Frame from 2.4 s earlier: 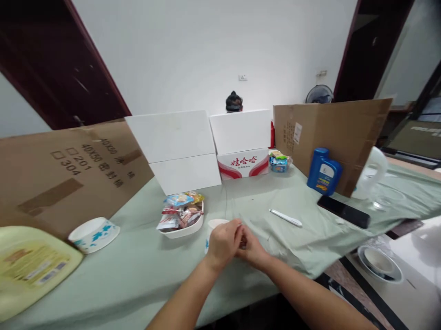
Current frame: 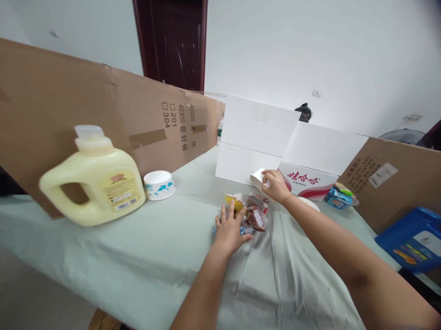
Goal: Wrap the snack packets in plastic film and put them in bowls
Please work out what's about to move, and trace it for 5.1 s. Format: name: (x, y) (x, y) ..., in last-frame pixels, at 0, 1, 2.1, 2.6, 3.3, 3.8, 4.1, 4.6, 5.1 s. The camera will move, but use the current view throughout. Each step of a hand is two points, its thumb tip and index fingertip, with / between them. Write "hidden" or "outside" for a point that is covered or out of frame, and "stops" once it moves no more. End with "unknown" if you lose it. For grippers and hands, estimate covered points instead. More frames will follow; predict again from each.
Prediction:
white square dish: (261, 180) (280, 200) (286, 199) stops
white pen-shaped knife: hidden hidden (348, 260) (341, 250) (366, 253) stops
red-brown snack packet: hidden (261, 233) (310, 245) (309, 243) (295, 247) (292, 243) (297, 241) (289, 244) (289, 245)
clear plastic film sheet: hidden hidden (309, 241) (309, 240) (293, 245) (298, 246) (305, 244) (290, 271) (292, 273)
left hand: (249, 236)/(245, 209) (260, 235)/(266, 228) (298, 268)/(308, 250) (299, 260)/(302, 251) (283, 240)/(291, 234) (277, 237)/(279, 227) (280, 233)/(285, 236) (274, 259)/(275, 254) (279, 264)/(281, 228)
right hand: (264, 186)/(264, 184) (288, 195)/(294, 190) (357, 274)/(351, 268) (346, 264)/(338, 256) (299, 250)/(293, 239) (309, 240)/(306, 229) (319, 239)/(313, 238) (307, 260)/(309, 267) (303, 253)/(295, 245)

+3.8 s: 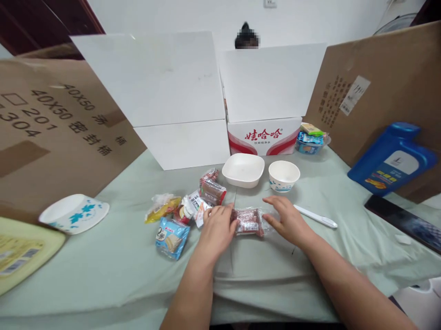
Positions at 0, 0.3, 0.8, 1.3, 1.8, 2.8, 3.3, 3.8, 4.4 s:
red-brown snack packet: (248, 222) (248, 222) (246, 224) (247, 224) (247, 172) (242, 175) stops
clear plastic film sheet: (256, 222) (259, 221) (248, 253) (252, 252) (241, 236) (247, 242) (260, 232) (258, 230) (261, 233)
left hand: (234, 220)/(235, 207) (229, 219)/(237, 219) (229, 247)/(232, 240) (238, 249)/(238, 208) (236, 249)/(237, 209) (222, 231)/(237, 233) (225, 233)/(233, 218) (232, 224)/(224, 208) (220, 234)/(228, 216)
right hand: (266, 213)/(264, 200) (274, 210)/(268, 211) (267, 234)/(271, 239) (263, 227)/(254, 222) (257, 181)/(258, 173) (288, 231)/(279, 225) (301, 234)/(294, 231) (299, 238)/(296, 229) (306, 242)/(299, 237)

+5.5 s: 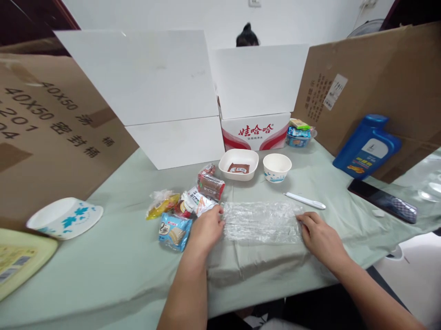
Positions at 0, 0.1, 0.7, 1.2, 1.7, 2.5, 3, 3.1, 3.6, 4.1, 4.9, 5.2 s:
clear plastic film sheet: (261, 223) (260, 222) (261, 223) (266, 221) (261, 225) (263, 226) (283, 240) (283, 245) (269, 221) (268, 223) (268, 208) (262, 224)
left hand: (220, 222)/(222, 214) (217, 217)/(219, 211) (248, 254)/(250, 222) (225, 237)/(232, 240) (225, 220)/(226, 222) (241, 225)/(244, 221) (252, 227)/(261, 217) (256, 230)/(266, 223) (259, 250)/(277, 248) (262, 254)/(273, 249) (265, 225)/(250, 201) (265, 224)/(257, 208)
right hand: (304, 224)/(297, 217) (304, 223)/(298, 216) (277, 245)/(274, 216) (314, 241)/(307, 243) (301, 219)/(298, 219) (286, 239)/(280, 223) (324, 268)/(311, 266) (325, 280)/(312, 282) (279, 213)/(274, 215) (260, 205)/(260, 201) (272, 185)/(274, 186) (265, 196)/(264, 193)

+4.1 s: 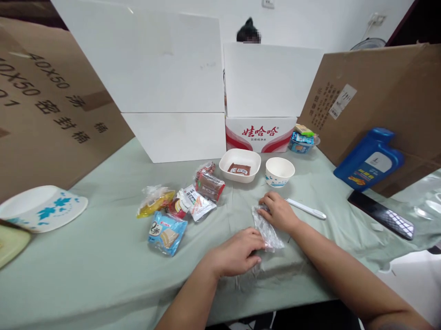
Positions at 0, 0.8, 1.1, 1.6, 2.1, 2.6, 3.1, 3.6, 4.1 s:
clear plastic film sheet: (267, 229) (269, 214) (262, 230) (242, 215) (253, 218) (257, 220) (253, 222) (255, 223) (248, 222)
left hand: (259, 263)/(271, 258) (266, 233)/(250, 205) (266, 231)/(257, 212) (249, 212)/(245, 207) (256, 219)/(252, 208) (258, 219)/(255, 210) (246, 221)/(244, 210) (249, 224)/(252, 226) (244, 231)/(248, 234)
right hand: (259, 209)/(260, 206) (274, 190)/(276, 191) (267, 201)/(265, 198) (253, 243)/(246, 231) (260, 220)/(259, 218) (259, 213)/(261, 208) (255, 218)/(255, 213) (256, 221)/(249, 216) (253, 229)/(247, 227)

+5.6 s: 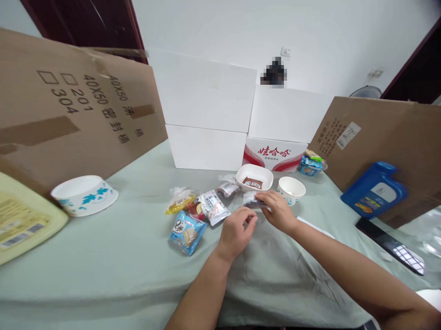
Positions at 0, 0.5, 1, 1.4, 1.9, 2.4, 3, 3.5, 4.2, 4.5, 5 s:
white pen-shaped knife: (316, 227) (309, 224) (299, 220) (325, 229) stops
dark snack packet with red edge: (254, 201) (275, 221) (275, 221) (275, 221) (266, 227) (275, 229) (276, 231) (276, 231) (276, 215) (273, 171) (257, 178)
clear plastic film sheet: (254, 201) (275, 218) (275, 218) (274, 218) (262, 226) (283, 232) (267, 246) (276, 258) (279, 255) (280, 251) (273, 254)
left hand: (253, 217)/(256, 219) (263, 240)/(272, 227) (263, 243)/(272, 226) (265, 237)/(268, 217) (246, 216)/(249, 219) (249, 216)/(253, 208) (263, 269)/(264, 276) (254, 252)/(258, 215) (260, 271)/(260, 217) (261, 271)/(262, 225) (256, 272)/(257, 234)
right hand: (263, 207)/(253, 198) (316, 228)/(313, 221) (307, 227)/(301, 222) (288, 224)/(284, 221) (277, 234)/(272, 235) (317, 230)/(314, 219) (299, 268)/(293, 271) (301, 243)/(301, 222) (285, 219)/(279, 212) (278, 176)/(276, 171) (266, 238)/(262, 220)

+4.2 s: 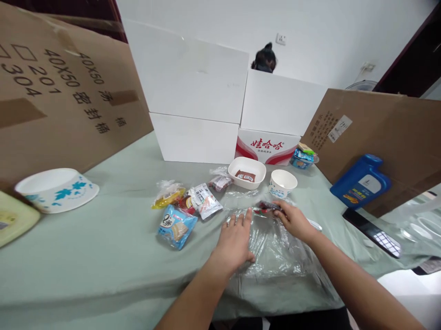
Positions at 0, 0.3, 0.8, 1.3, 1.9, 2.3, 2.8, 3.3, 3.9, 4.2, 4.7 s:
dark snack packet with red edge: (267, 207) (266, 164) (249, 170) stops
clear plastic film sheet: (270, 246) (271, 242) (264, 245) (259, 251) (270, 242) (268, 245) (273, 233) (266, 234) (266, 231) (265, 230) (263, 227)
left hand: (251, 261)/(252, 210) (252, 262)/(254, 217) (247, 263)/(249, 226) (239, 242)/(241, 220) (233, 288)/(248, 240) (225, 297)/(234, 271) (235, 250)/(233, 254) (229, 230)/(230, 227) (229, 224)/(228, 218) (228, 225)/(232, 222) (226, 224)/(232, 215)
right hand: (276, 211)/(270, 204) (271, 169)/(269, 164) (257, 230)/(254, 213) (271, 243)/(277, 214) (334, 313)/(304, 249) (322, 266)/(313, 264) (326, 237)/(317, 240) (307, 231)/(304, 231) (305, 228)/(304, 231) (304, 222)/(304, 227) (298, 219)/(302, 224)

